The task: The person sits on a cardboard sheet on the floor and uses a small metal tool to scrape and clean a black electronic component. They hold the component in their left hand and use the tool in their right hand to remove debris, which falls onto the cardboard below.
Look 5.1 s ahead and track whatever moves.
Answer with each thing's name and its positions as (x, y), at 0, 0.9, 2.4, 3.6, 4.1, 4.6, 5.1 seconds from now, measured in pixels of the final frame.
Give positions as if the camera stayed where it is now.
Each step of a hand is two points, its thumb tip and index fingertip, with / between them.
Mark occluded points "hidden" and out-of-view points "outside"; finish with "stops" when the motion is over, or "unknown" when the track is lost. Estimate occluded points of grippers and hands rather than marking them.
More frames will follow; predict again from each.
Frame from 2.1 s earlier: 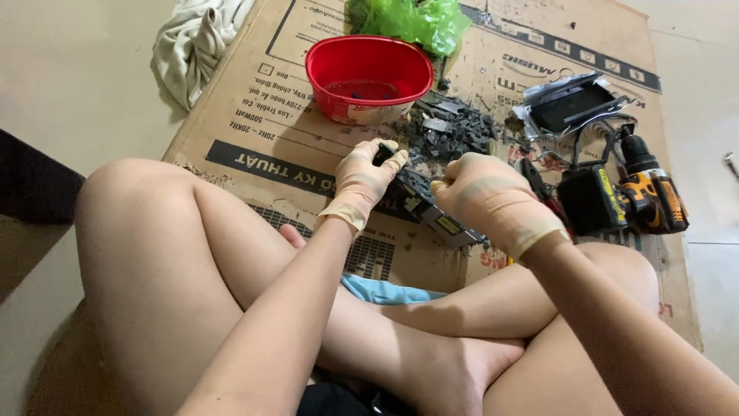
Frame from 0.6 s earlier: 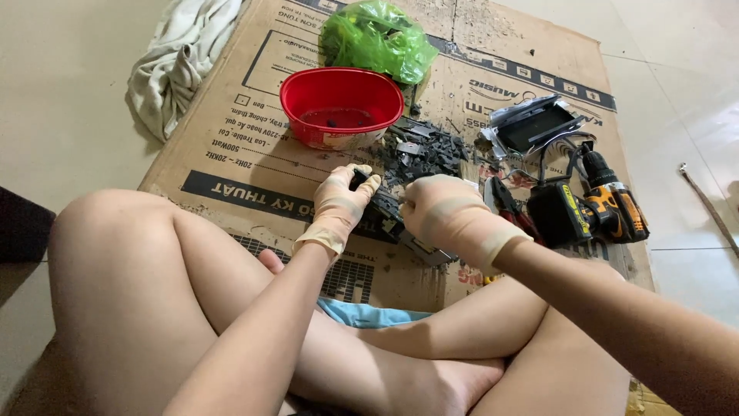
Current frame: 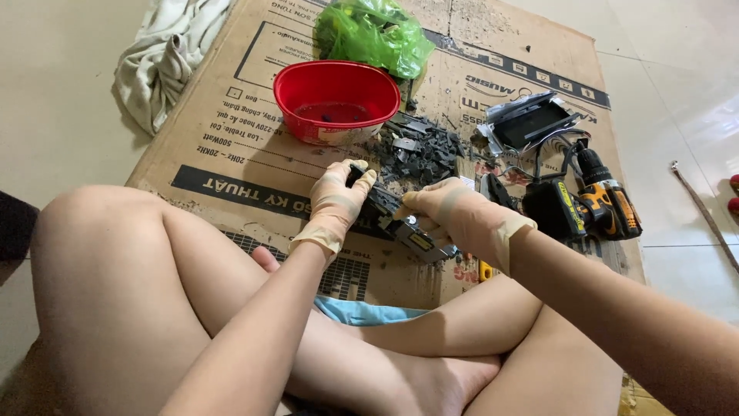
small metal screwdriver: (395, 206) (394, 196) (398, 195) (405, 182) (395, 185) (394, 194) (399, 196)
right hand: (406, 199)/(404, 219) (420, 206)/(419, 205) (403, 208)/(408, 211) (416, 191)/(414, 191) (401, 194)/(408, 203) (401, 198)/(408, 216) (394, 201)/(407, 216)

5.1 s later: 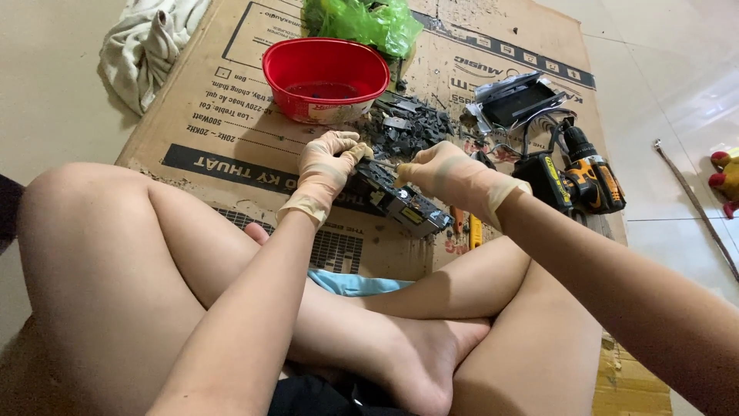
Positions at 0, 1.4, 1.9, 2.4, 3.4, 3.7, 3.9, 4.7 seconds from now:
small metal screwdriver: (395, 169) (375, 234) (376, 226) (383, 208) (408, 176) (404, 171) (405, 171) (395, 164)
left hand: (368, 150)/(362, 149) (385, 112)/(379, 108) (410, 115)/(404, 112) (369, 138)/(363, 127) (365, 184)/(348, 135) (364, 180)/(361, 154) (363, 173)/(364, 152) (373, 178)/(369, 156)
right hand: (390, 174)/(403, 188) (387, 242)/(388, 242) (386, 238)/(386, 235) (398, 219)/(393, 220) (424, 179)/(423, 195) (419, 175)/(425, 187) (422, 176)/(426, 190) (408, 167)/(418, 174)

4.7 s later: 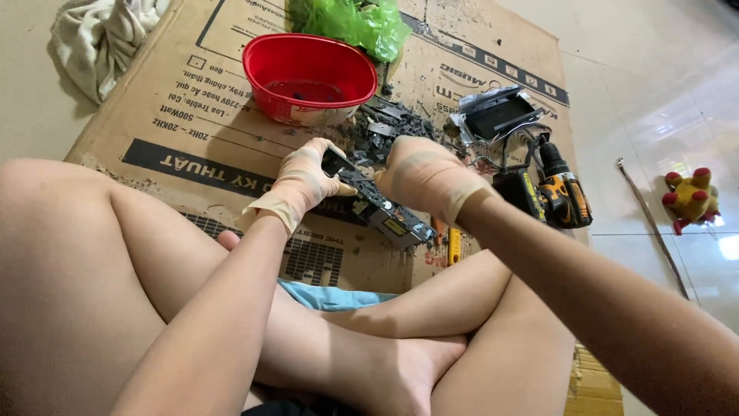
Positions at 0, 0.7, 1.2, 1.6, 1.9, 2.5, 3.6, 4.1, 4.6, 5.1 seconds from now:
black electronic component: (376, 201) (367, 187) (383, 193) (383, 193) (393, 207) (395, 210) (381, 205) (381, 205) (364, 182) (367, 191)
small metal screwdriver: (374, 177) (363, 185) (365, 198) (363, 198) (363, 205) (361, 207) (358, 216) (398, 209) (373, 161) (356, 151)
left hand: (348, 187)/(345, 162) (344, 179)/(346, 159) (353, 182)/(345, 155) (342, 176)/(341, 125) (352, 159)/(339, 159) (363, 162)/(334, 173) (391, 147)/(386, 142) (327, 180)/(309, 114) (334, 170)/(322, 140) (337, 181)/(325, 149)
right hand: (387, 181)/(396, 188) (370, 191)/(385, 203) (371, 212)/(379, 224) (369, 218)/(377, 232) (369, 222)/(374, 236) (363, 221)/(370, 240) (365, 232)/(370, 251) (408, 229)/(410, 235) (392, 166)/(397, 175) (376, 136)/(393, 154)

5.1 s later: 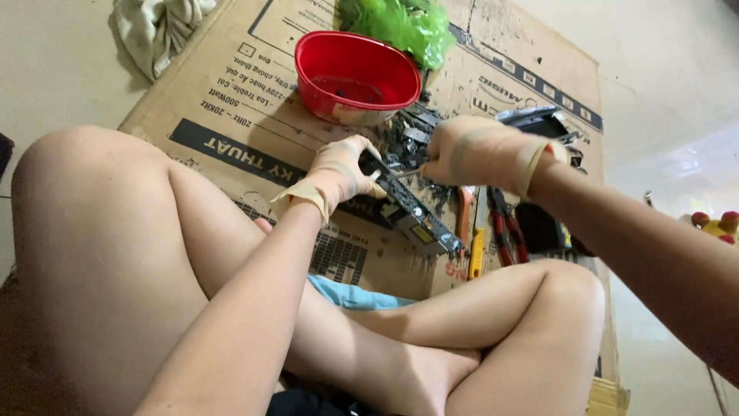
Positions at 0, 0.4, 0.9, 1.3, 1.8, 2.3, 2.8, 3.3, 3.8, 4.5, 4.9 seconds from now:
small metal screwdriver: (413, 172) (417, 172) (413, 180) (412, 185) (415, 179) (411, 185) (416, 196) (401, 184) (397, 168) (399, 181) (400, 190)
left hand: (383, 194)/(375, 162) (383, 192)/(375, 158) (380, 189)/(374, 159) (379, 186)/(370, 156) (376, 191)/(370, 157) (380, 192)/(373, 159) (380, 186)/(375, 158) (380, 193)/(373, 161) (370, 186)/(369, 161) (377, 187)/(368, 160) (383, 182)/(371, 159)
right hand: (434, 161)/(448, 180) (441, 175)/(445, 187) (424, 186)/(434, 192) (424, 199)/(426, 205) (429, 190)/(436, 202) (429, 191)/(439, 203) (431, 201)/(436, 207) (417, 187)/(421, 206) (412, 156)/(443, 169) (413, 186)/(428, 200) (407, 205)/(418, 215)

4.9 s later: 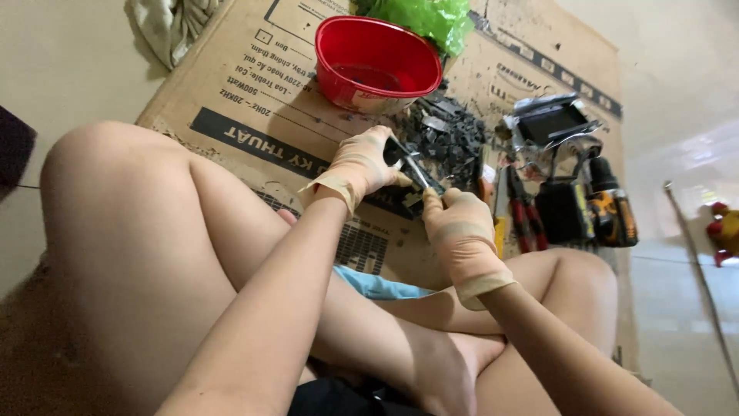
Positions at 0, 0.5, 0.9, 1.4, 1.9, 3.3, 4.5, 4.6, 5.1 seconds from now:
black electronic component: (424, 187) (429, 195) (428, 194) (423, 196) (423, 196) (417, 201) (407, 186) (407, 188) (405, 193)
small metal screwdriver: (421, 180) (439, 189) (440, 185) (440, 192) (445, 193) (444, 198) (430, 201) (429, 203) (423, 190)
left hand: (404, 172)/(391, 148) (399, 177)/(389, 146) (405, 184)/(391, 151) (398, 176)/(393, 150) (400, 180)/(392, 150) (394, 189)/(388, 158) stops
right hand: (429, 196)/(438, 206) (459, 199)/(463, 209) (461, 196)/(462, 204) (455, 205)/(456, 215) (458, 206)/(463, 212) (461, 211)/(472, 210) (446, 216)/(452, 211) (447, 217)/(452, 210) (439, 200)/(441, 202)

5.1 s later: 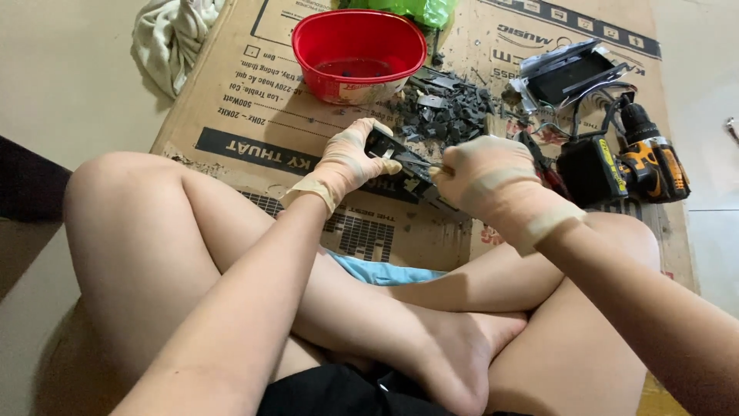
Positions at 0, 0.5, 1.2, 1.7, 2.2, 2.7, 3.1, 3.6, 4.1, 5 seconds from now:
black electronic component: (416, 173) (418, 172) (420, 172) (415, 166) (415, 170) (420, 176) (414, 166) (414, 166) (415, 163) (408, 158)
small metal screwdriver: (427, 165) (433, 165) (451, 200) (432, 178) (436, 168) (435, 161) (424, 168) (425, 168) (440, 181) (407, 171)
right hand: (445, 171)/(449, 174) (451, 168)/(458, 170) (470, 201)/(475, 211) (451, 198)/(467, 196) (453, 173)/(462, 178) (448, 165)/(453, 163) (435, 177)/(441, 179) (443, 170)/(450, 173) (453, 191)/(466, 191) (419, 188)/(435, 184)

